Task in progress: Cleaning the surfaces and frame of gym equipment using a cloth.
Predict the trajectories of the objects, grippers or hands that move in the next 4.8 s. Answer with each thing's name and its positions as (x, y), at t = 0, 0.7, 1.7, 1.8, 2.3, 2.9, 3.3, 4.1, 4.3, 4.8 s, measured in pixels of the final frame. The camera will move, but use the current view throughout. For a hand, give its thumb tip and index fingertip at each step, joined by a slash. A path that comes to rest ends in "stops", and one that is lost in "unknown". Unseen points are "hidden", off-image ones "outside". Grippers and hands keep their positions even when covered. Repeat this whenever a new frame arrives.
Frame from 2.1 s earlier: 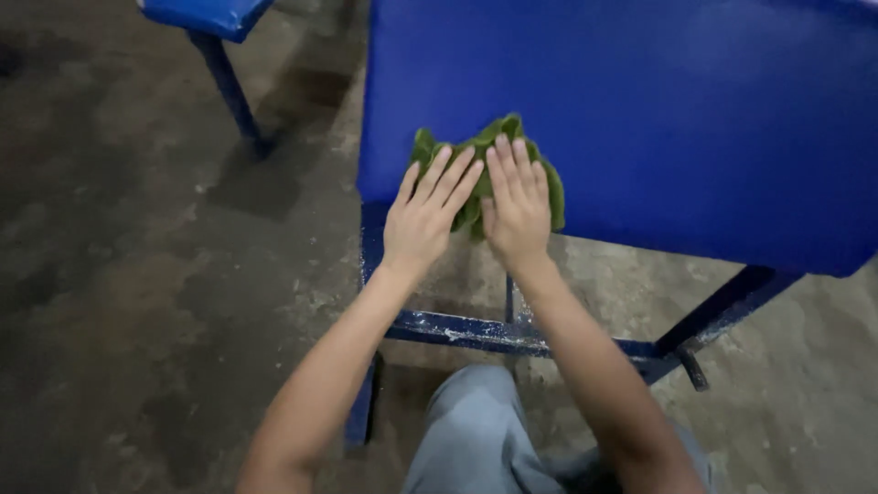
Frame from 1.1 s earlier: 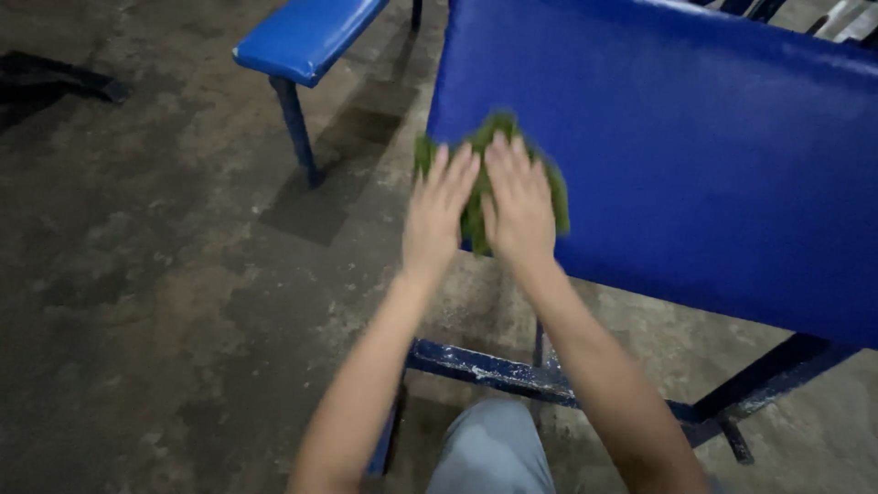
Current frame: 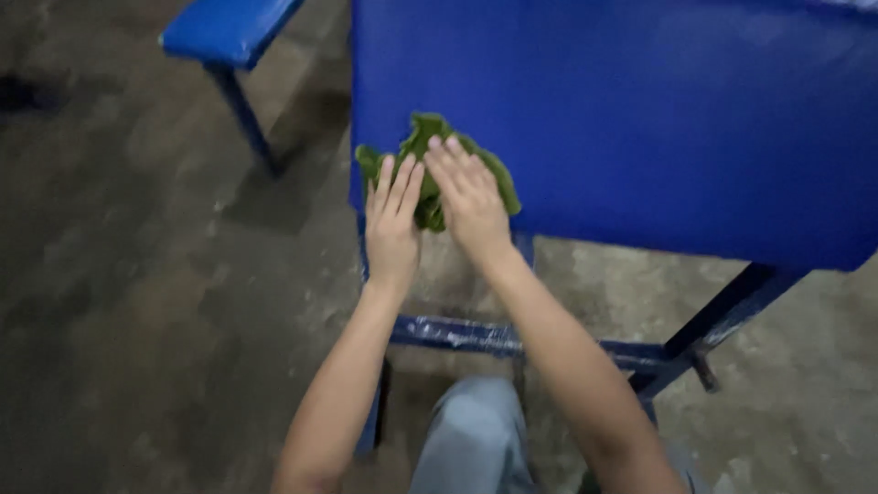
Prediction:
green cloth: (434, 174) (421, 198) (316, 266) (316, 267) (313, 286) (304, 243) (310, 251) (308, 281) (311, 311) (315, 316)
left hand: (405, 206)/(420, 164) (392, 229)/(404, 187) (300, 289)/(293, 257) (302, 284)/(294, 258) (297, 299)/(300, 275) (298, 258)/(298, 227) (303, 274)/(297, 240) (294, 298)/(296, 268) (295, 331)/(303, 305) (294, 330)/(306, 305)
right hand: (449, 188)/(429, 152) (435, 207)/(414, 177) (329, 281)/(304, 266) (339, 283)/(315, 269) (333, 301)/(320, 278) (328, 262)/(314, 225) (334, 268)/(319, 233) (331, 290)/(303, 262) (329, 327)/(306, 304) (329, 327)/(306, 307)

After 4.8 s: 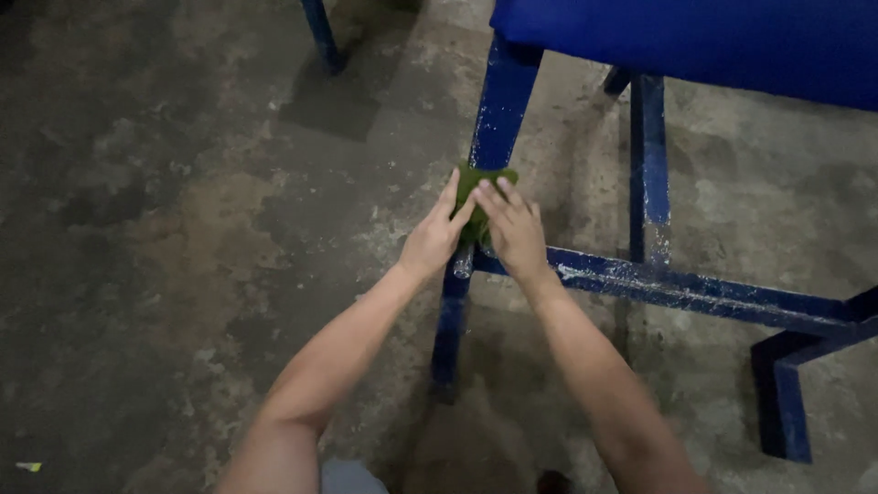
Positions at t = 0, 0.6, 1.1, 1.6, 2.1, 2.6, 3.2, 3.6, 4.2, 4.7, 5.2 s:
green cloth: (481, 202) (488, 207) (489, 206) (536, 227) (568, 244) (577, 243) (549, 237) (577, 243) (605, 245) (607, 255) (598, 249)
left hand: (453, 217)/(478, 188) (456, 219)/(485, 198) (472, 223)/(495, 193) (511, 237)/(514, 211) (547, 249)/(553, 227) (554, 246)/(566, 225) (528, 236)/(530, 213) (557, 253)/(556, 225) (570, 257)/(579, 231) (580, 266)/(590, 240) (574, 264)/(578, 237)
right hand: (490, 217)/(476, 190) (498, 225)/(483, 200) (517, 215)/(497, 195) (538, 239)/(530, 211) (566, 260)/(569, 226) (589, 245)/(581, 225) (564, 240)/(556, 221) (571, 250)/(571, 234) (615, 254)/(606, 234) (627, 263)/(610, 241) (613, 270)/(592, 243)

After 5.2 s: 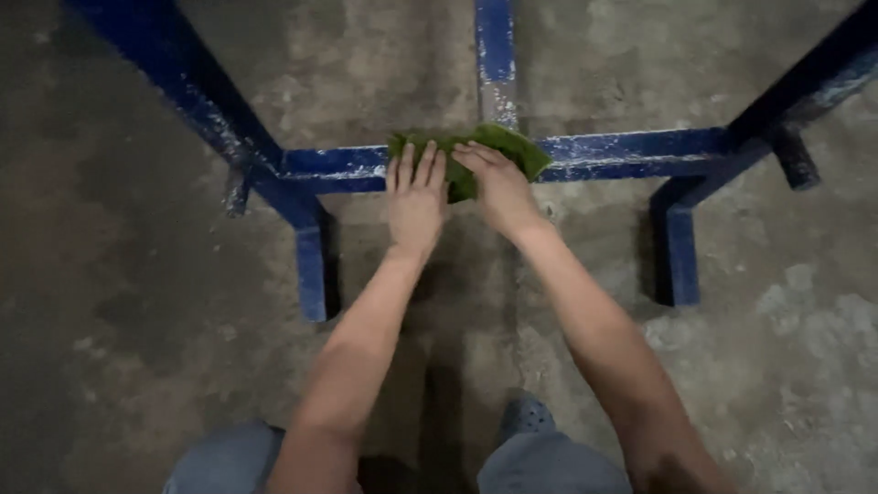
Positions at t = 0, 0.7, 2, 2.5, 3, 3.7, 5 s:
green cloth: (466, 161) (551, 138) (630, 134) (691, 134) (693, 135) (670, 134) (648, 156)
left hand: (444, 185)/(440, 150) (524, 170)/(528, 134) (594, 181)/(604, 138) (653, 158)/(668, 129) (653, 155)/(672, 125) (644, 165)/(661, 129) (618, 173)/(628, 149)
right hand: (487, 185)/(456, 155) (550, 181)/(549, 133) (629, 156)/(624, 124) (702, 162)/(706, 115) (711, 160)/(715, 114) (667, 158)/(694, 104) (663, 171)/(659, 139)

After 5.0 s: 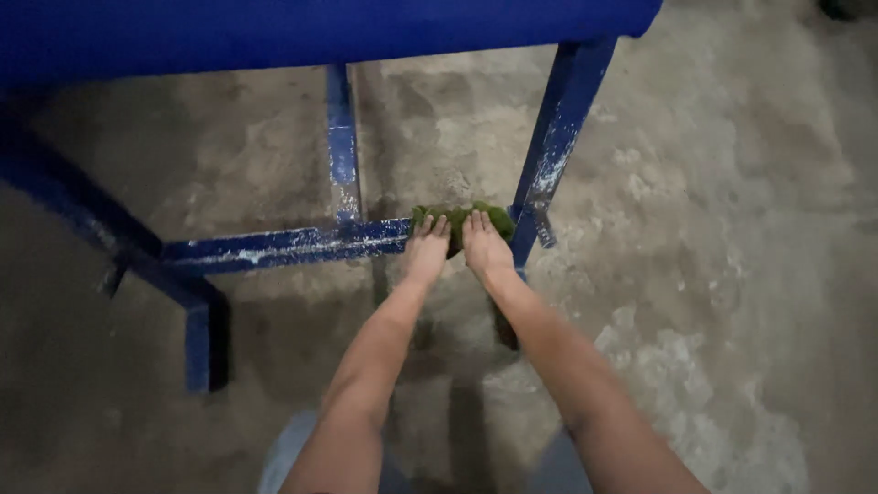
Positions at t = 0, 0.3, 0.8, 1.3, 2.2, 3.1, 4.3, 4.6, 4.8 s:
green cloth: (461, 226) (466, 229) (525, 234) (598, 136) (629, 96) (614, 117) (592, 128) (603, 111) (596, 123)
left hand: (439, 241)/(447, 222) (456, 233)/(452, 222) (489, 218)/(495, 202) (570, 184)/(592, 143) (607, 140)/(625, 86) (588, 149)/(606, 102) (570, 170)/(583, 125) (578, 146)/(595, 96) (572, 164)/(589, 120)
right hand: (473, 237)/(469, 213) (478, 245)/(470, 220) (553, 229)/(537, 209) (613, 187)/(603, 137) (641, 145)/(646, 79) (624, 153)/(628, 97) (604, 181)/(606, 127) (614, 154)/(617, 92) (606, 176)/(611, 121)

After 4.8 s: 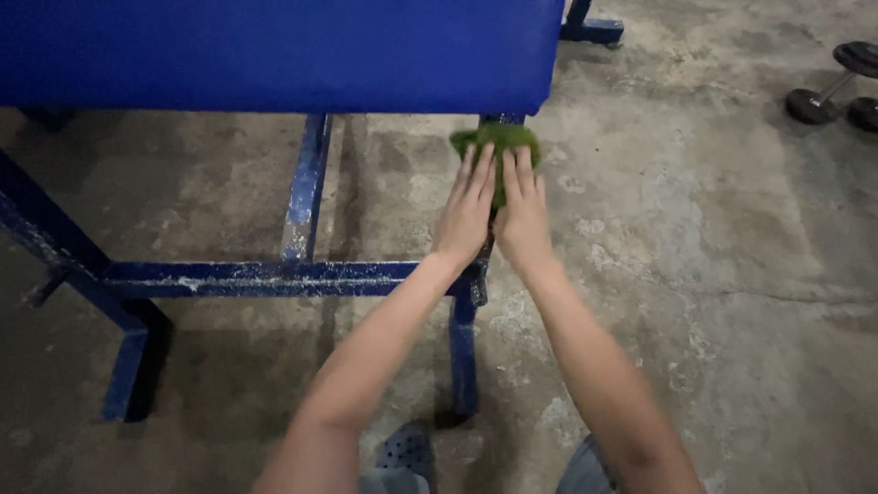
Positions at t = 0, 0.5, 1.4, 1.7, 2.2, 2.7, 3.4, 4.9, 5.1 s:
green cloth: (498, 156) (501, 145) (497, 153) (493, 181) (487, 187) (497, 165) (487, 200) (479, 220) (484, 207)
left hand: (483, 195)/(493, 153) (482, 178)/(497, 134) (477, 195)/(496, 149) (477, 216)/(490, 178) (465, 224)/(485, 186) (478, 199)/(490, 162) (470, 226)/(482, 194) (457, 248)/(466, 214) (466, 238)/(472, 204)
right hand: (511, 207)/(506, 153) (514, 195)/(512, 138) (509, 200)/(506, 153) (506, 228)/(501, 184) (502, 232)/(495, 190) (509, 220)/(500, 174) (499, 242)/(495, 201) (495, 257)/(484, 217) (498, 248)/(486, 206)

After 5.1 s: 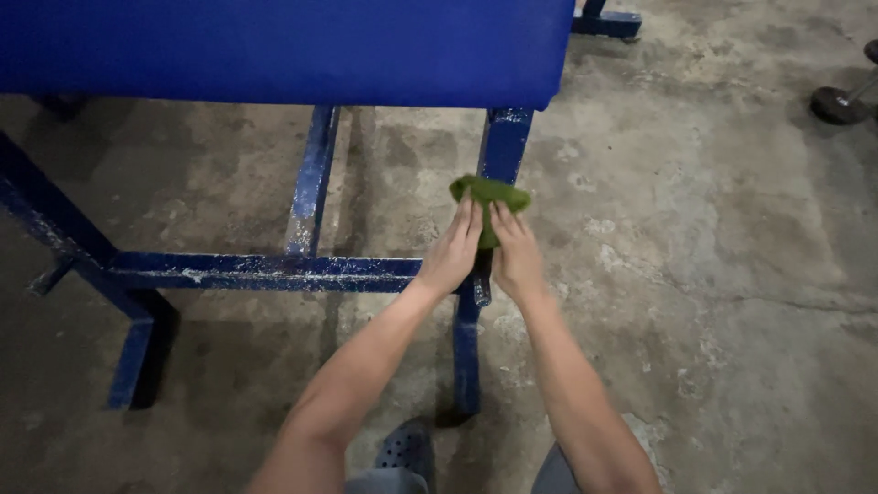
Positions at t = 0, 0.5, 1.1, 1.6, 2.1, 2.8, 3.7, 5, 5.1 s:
left hand: (470, 236)/(477, 202) (472, 229)/(478, 193) (463, 236)/(481, 209) (460, 239)/(479, 212) (465, 238)/(487, 209) (466, 237)/(486, 200) (458, 228)/(480, 195) (464, 211)/(477, 192) (473, 202)/(461, 174)
right hand: (503, 247)/(491, 204) (504, 235)/(494, 194) (503, 233)/(500, 204) (505, 238)/(500, 216) (507, 244)/(503, 218) (508, 239)/(500, 214) (498, 229)/(499, 206) (488, 223)/(489, 206) (491, 225)/(493, 208)

